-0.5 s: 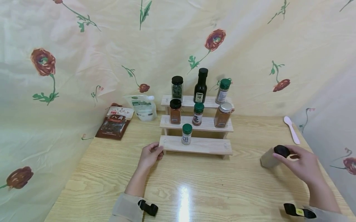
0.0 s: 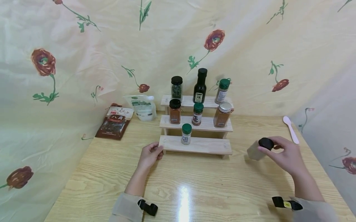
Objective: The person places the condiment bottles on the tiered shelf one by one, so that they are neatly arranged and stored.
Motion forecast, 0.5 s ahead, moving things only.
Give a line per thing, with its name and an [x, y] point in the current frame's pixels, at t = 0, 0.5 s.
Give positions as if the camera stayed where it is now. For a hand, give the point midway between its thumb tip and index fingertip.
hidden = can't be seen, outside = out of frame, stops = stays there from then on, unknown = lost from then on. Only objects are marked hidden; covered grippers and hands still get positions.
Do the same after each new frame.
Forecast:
square beige spice jar with black lid: [260, 149] [246, 144]
right hand: [268, 145] [253, 141]

